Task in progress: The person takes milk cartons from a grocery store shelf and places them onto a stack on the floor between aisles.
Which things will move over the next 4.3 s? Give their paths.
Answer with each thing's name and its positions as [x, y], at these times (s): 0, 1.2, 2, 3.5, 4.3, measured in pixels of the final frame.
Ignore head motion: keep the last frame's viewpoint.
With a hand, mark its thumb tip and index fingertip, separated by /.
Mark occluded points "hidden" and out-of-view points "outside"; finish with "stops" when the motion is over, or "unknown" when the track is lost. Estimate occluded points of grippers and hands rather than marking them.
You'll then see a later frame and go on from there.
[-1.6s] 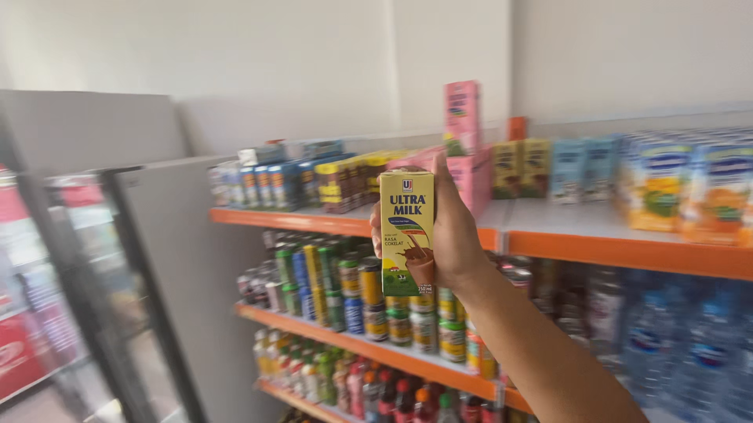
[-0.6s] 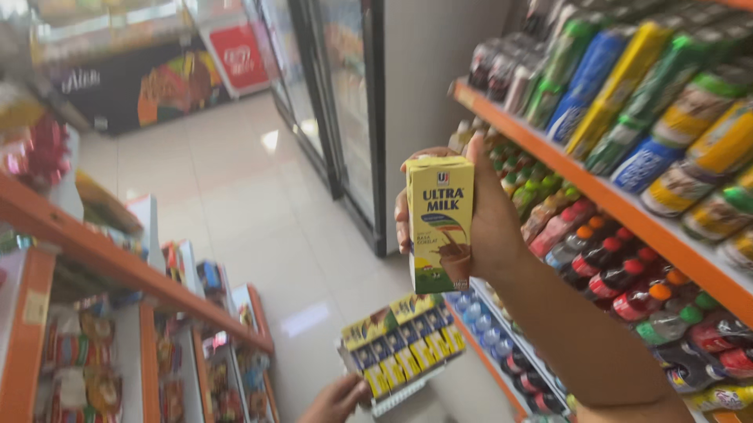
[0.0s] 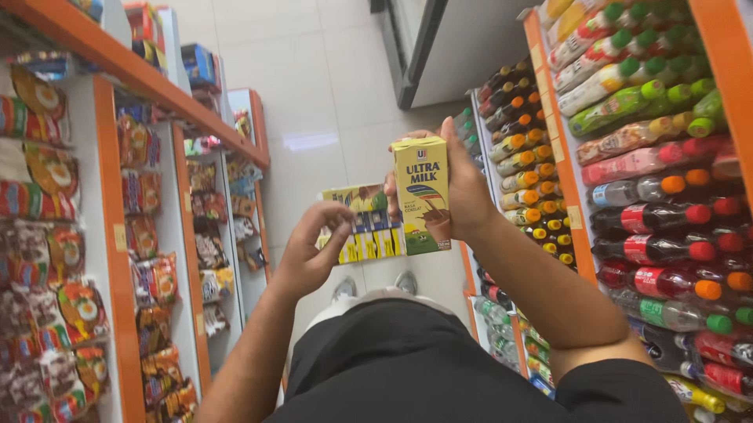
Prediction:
yellow chocolate Ultra Milk carton: [422, 196] [424, 220] [420, 215] stops
left hand: [349, 225]/[354, 212] [405, 243]/[403, 206] [401, 236]/[397, 208] [398, 240]/[396, 201] [428, 328]/[430, 335]
right hand: [451, 124]/[389, 147] [439, 243]/[438, 207] [435, 232]/[437, 201] [439, 240]/[458, 205] [413, 392]/[412, 395]

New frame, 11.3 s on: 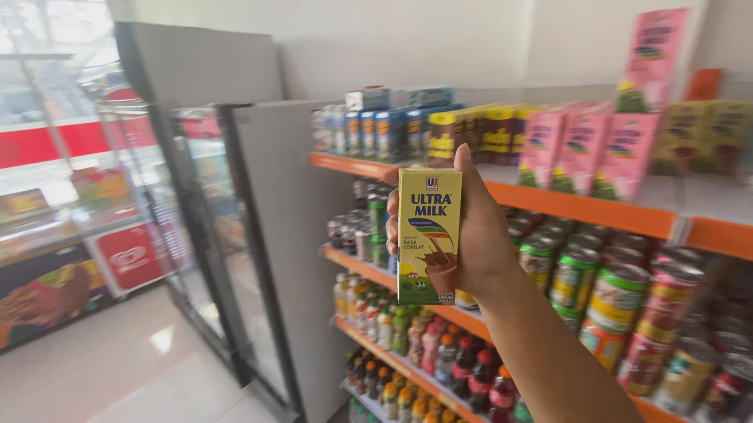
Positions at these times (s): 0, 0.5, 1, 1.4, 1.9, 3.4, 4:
yellow chocolate Ultra Milk carton: [428, 236] [258, 269] [259, 335] [290, 397] outside outside outside
right hand: [464, 150]/[387, 179] [279, 186]/[212, 221] [259, 270]/[211, 314] [279, 345]/[248, 394] outside outside outside

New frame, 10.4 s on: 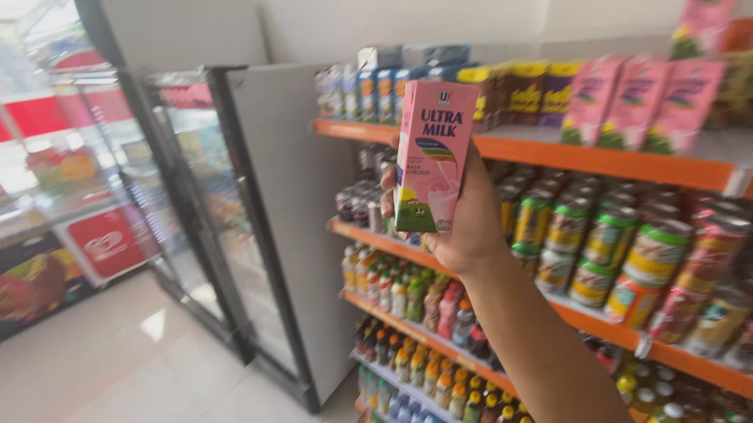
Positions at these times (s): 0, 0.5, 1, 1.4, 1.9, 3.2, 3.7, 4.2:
pink strawberry Ultra Milk carton: [434, 157] [326, 226] [323, 319] [352, 417] outside outside stops
right hand: [464, 126]/[394, 136] [350, 201]/[298, 210] [330, 293]/[293, 318] [350, 384]/outside outside outside stops

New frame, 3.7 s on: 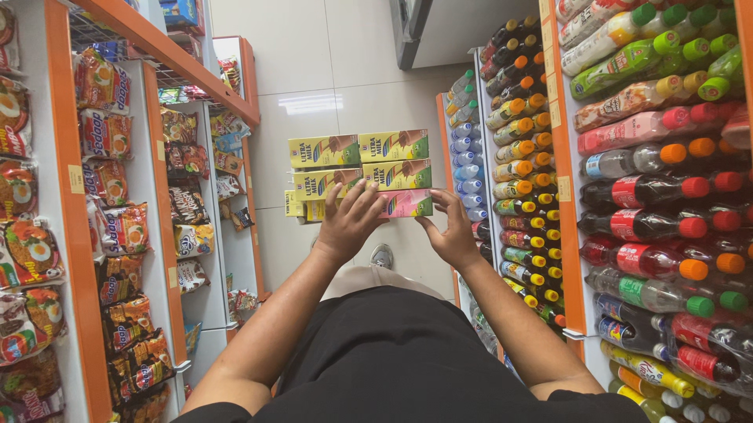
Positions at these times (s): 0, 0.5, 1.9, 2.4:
left hand: [386, 220]/[385, 197] [378, 219]/[384, 181] [325, 203]/[293, 171] [330, 200]/[295, 170]
right hand: [415, 218]/[433, 192] [416, 218]/[437, 189] [398, 221]/[437, 173] [396, 220]/[433, 175]

